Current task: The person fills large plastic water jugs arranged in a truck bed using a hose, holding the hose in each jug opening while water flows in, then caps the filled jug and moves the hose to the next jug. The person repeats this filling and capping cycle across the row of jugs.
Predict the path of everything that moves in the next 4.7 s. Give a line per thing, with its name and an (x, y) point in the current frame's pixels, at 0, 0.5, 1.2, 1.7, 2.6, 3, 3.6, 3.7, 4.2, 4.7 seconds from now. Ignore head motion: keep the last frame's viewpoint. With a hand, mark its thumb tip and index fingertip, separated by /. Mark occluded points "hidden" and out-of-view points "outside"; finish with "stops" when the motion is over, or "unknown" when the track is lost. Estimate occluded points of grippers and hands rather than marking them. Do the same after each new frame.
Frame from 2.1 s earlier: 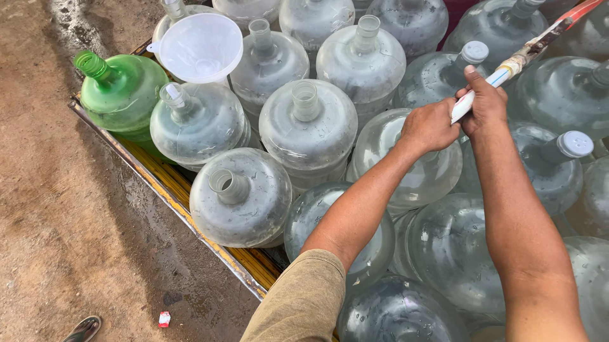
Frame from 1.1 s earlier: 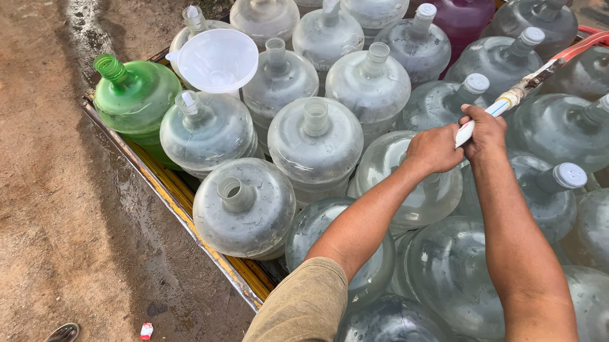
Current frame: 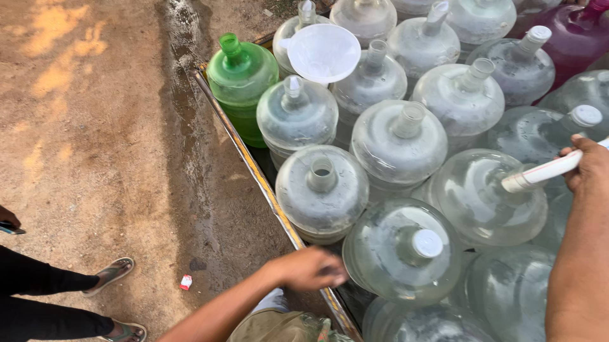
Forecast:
orange hose with white pipe nozzle: (580, 159) (590, 153) (605, 144) (603, 144) (605, 143) (607, 142) (605, 147) (608, 145) stops
pale lavender jug cap: (293, 85) (293, 85) (289, 80) (458, 111) (479, 175) (505, 167) hidden hidden hidden hidden
left hand: (335, 284)/(338, 281) (250, 178)/(250, 172) (287, 79)/(287, 71) (450, 85)/(466, 88) (490, 179)/(505, 168) (514, 173)/(528, 153) (545, 177)/(543, 157) (547, 177)/(545, 162) stops

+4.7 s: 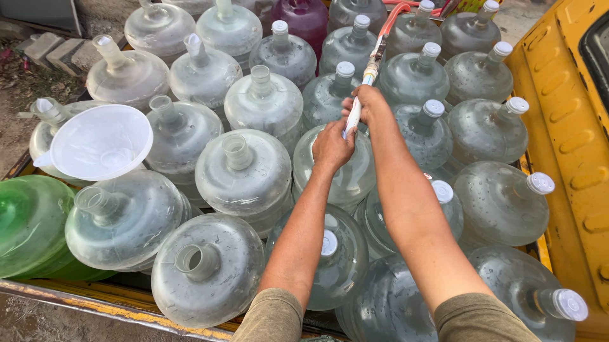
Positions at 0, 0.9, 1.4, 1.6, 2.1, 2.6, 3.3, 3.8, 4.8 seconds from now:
pale lavender jug cap: hidden (343, 136) (343, 136) (343, 135) (320, 115) (316, 135) (335, 134) stops
left hand: (355, 128)/(348, 117) (355, 130)/(347, 118) (354, 131)/(347, 119) (354, 130)/(347, 119) (331, 100)/(329, 113) (297, 110)/(319, 118) (355, 128)/(349, 119) stops

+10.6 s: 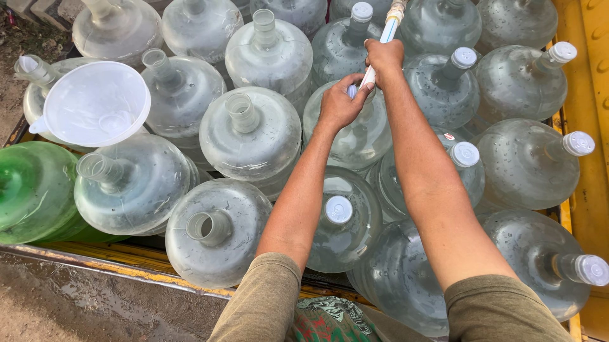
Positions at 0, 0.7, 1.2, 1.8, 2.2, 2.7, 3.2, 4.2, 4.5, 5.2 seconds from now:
pale lavender jug cap: (353, 91) (352, 91) (351, 91) (351, 91) (351, 91) (353, 91) (351, 92) (309, 76) (261, 84) (249, 74)
left hand: (373, 84)/(366, 77) (372, 85)/(365, 77) (371, 86)/(364, 78) (371, 85)/(364, 78) (371, 86)/(364, 78) (371, 86)/(364, 79) (372, 87)/(364, 80) (323, 73)/(307, 72) (278, 79)/(262, 66) (255, 67)/(261, 68)

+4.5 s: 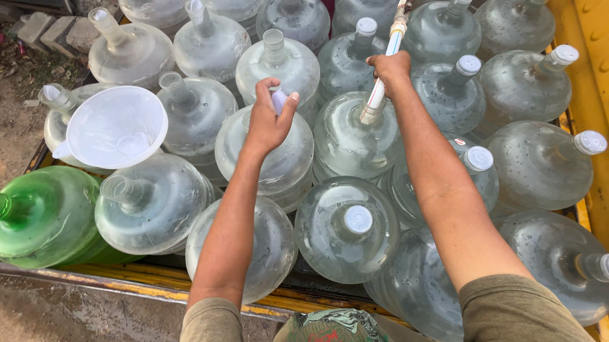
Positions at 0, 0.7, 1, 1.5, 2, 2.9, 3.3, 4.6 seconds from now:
orange hose with white pipe nozzle: (395, 42) (392, 41) (393, 40) (403, 25) (281, 168) (258, 163) (253, 164) hidden
pale lavender jug cap: (279, 100) (266, 91) (266, 96) (226, 97) outside (347, 134) hidden hidden
left hand: (295, 94)/(278, 83) (273, 84)/(277, 85) (269, 84)/(275, 85) (217, 78)/(229, 74) outside (366, 141)/(347, 117) (392, 105)/(380, 88) (212, 289)/(216, 286)
right hand: (368, 57)/(379, 60) (366, 57)/(377, 60) (366, 57)/(376, 61) (378, 43)/(386, 46) (260, 118)/(269, 119) (227, 180)/(248, 181) (222, 190)/(246, 186) unknown

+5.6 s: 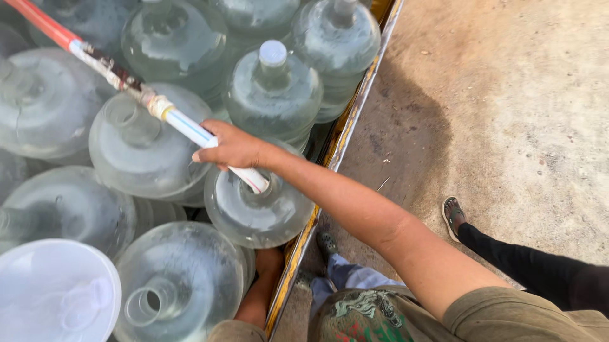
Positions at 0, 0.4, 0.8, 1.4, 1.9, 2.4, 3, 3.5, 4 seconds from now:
orange hose with white pipe nozzle: (179, 121) (179, 121) (181, 121) (179, 108) stops
pale lavender jug cap: hidden hidden hidden (202, 294) outside outside (340, 276) (307, 245) (192, 296)
left hand: (279, 244)/(275, 245) (275, 244)/(271, 243) (276, 235)/(271, 235) (218, 307)/(198, 288) outside (54, 315)/outside (349, 273)/(344, 267) (311, 244)/(306, 239) (169, 312)/(166, 290)
right hand: (195, 158)/(198, 142) (195, 159)/(199, 144) (197, 158)/(199, 142) (202, 140)/(197, 126) (200, 140)/(203, 131) (196, 141)/(200, 130) (192, 141)/(200, 133) (193, 135)/(198, 127) (197, 135)/(203, 129)

